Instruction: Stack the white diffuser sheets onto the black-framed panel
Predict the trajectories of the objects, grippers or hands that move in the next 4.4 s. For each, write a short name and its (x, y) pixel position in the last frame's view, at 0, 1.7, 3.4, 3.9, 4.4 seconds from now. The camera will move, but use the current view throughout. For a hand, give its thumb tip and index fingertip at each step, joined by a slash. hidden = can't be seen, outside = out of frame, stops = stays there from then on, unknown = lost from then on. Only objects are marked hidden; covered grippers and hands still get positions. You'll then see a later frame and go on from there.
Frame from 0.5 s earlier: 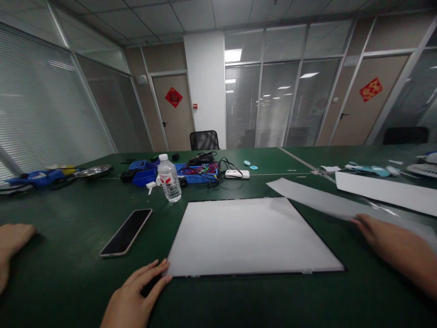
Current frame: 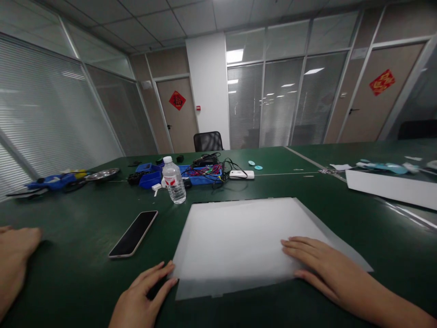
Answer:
opaque white sheet: (396, 189) (396, 189) hidden hidden (272, 248)
right hand: (299, 274)/(282, 252) (353, 301)/(340, 261) unknown

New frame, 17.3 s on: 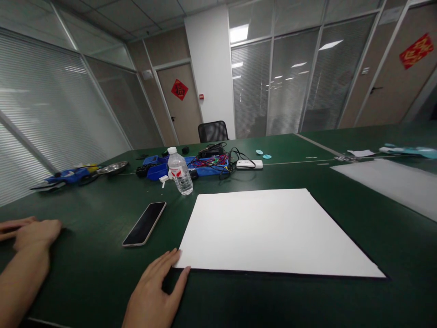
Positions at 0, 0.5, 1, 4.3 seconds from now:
translucent diffuser sheet: (396, 185) (332, 205) (293, 217) (262, 228)

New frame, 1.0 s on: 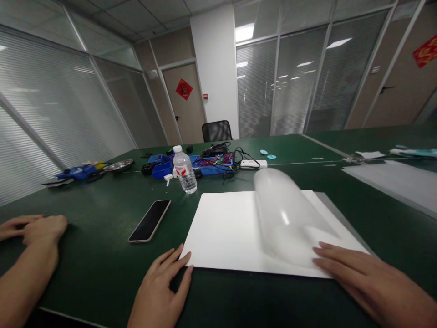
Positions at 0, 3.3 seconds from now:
translucent diffuser sheet: (300, 219) (269, 229)
right hand: (345, 280)/(323, 261) (354, 293)/(328, 268)

